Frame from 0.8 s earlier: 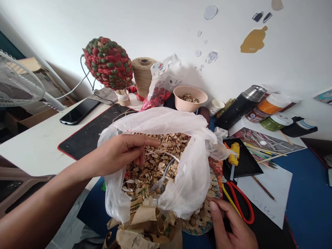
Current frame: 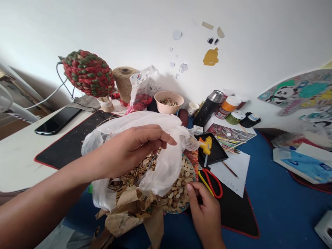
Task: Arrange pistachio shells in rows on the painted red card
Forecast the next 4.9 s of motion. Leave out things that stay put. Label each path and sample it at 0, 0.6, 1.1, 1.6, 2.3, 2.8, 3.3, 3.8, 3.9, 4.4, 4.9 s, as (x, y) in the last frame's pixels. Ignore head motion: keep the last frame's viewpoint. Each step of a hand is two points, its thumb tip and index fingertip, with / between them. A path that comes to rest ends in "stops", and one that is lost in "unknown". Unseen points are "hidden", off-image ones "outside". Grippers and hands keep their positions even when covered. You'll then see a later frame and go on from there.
pile of pistachio shells: (136, 176) (136, 176) (139, 164) (139, 161) (138, 162) (136, 166) (136, 157) (137, 154) stops
left hand: (165, 145)/(174, 148) (145, 145)/(148, 148) (148, 144)/(152, 144) (143, 145)/(146, 146) (147, 150)/(155, 150) (162, 143)/(169, 148) (131, 146)/(137, 148) unknown

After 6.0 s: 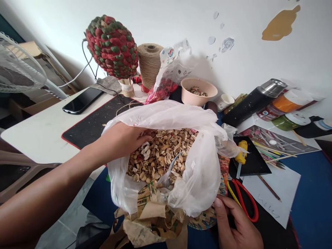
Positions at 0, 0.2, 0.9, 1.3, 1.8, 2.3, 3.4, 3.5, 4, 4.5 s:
left hand: (149, 137)/(153, 132) (153, 146)/(158, 148) (158, 145)/(168, 138) (150, 134)/(157, 132) (163, 154)/(174, 149) (144, 160)/(151, 164) (169, 149)/(166, 155) (167, 153)/(162, 158) (168, 148)/(163, 153) (162, 164)/(170, 168)

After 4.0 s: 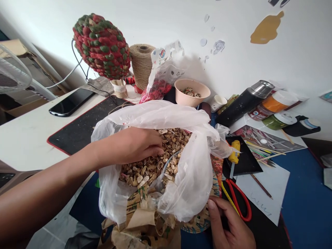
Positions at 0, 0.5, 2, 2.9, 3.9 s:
pile of pistachio shells: (156, 159) (157, 152) (152, 154) (155, 157) (160, 139)
left hand: (162, 150)/(157, 155) (154, 167)/(164, 172) (136, 177)/(140, 188) (155, 157)/(157, 160) (207, 177)/(218, 176)

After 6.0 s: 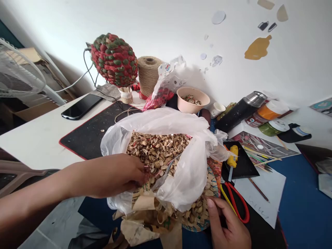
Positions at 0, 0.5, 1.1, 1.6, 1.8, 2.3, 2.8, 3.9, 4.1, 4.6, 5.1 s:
pile of pistachio shells: (155, 156) (155, 160) (159, 154) (154, 160) (155, 158) (158, 157) (158, 160) (162, 154) (157, 161) (154, 159) (153, 156)
left hand: (140, 182)/(145, 189) (145, 146)/(151, 144) (150, 173)/(158, 175) (143, 142)/(150, 136) (146, 145)/(155, 137) (147, 173)/(154, 177) (154, 151)/(163, 154) (155, 166)/(163, 168) (149, 147)/(157, 145) (151, 143)/(164, 138) (138, 180)/(137, 191)

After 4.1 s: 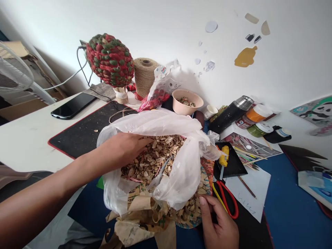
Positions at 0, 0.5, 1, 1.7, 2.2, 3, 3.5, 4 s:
left hand: (144, 147)/(152, 145) (146, 143)/(159, 138) (132, 180)/(131, 190) (139, 149)/(147, 146) (132, 162)/(135, 171) (142, 154)/(155, 155) (137, 162)/(135, 174) (143, 156)/(139, 161)

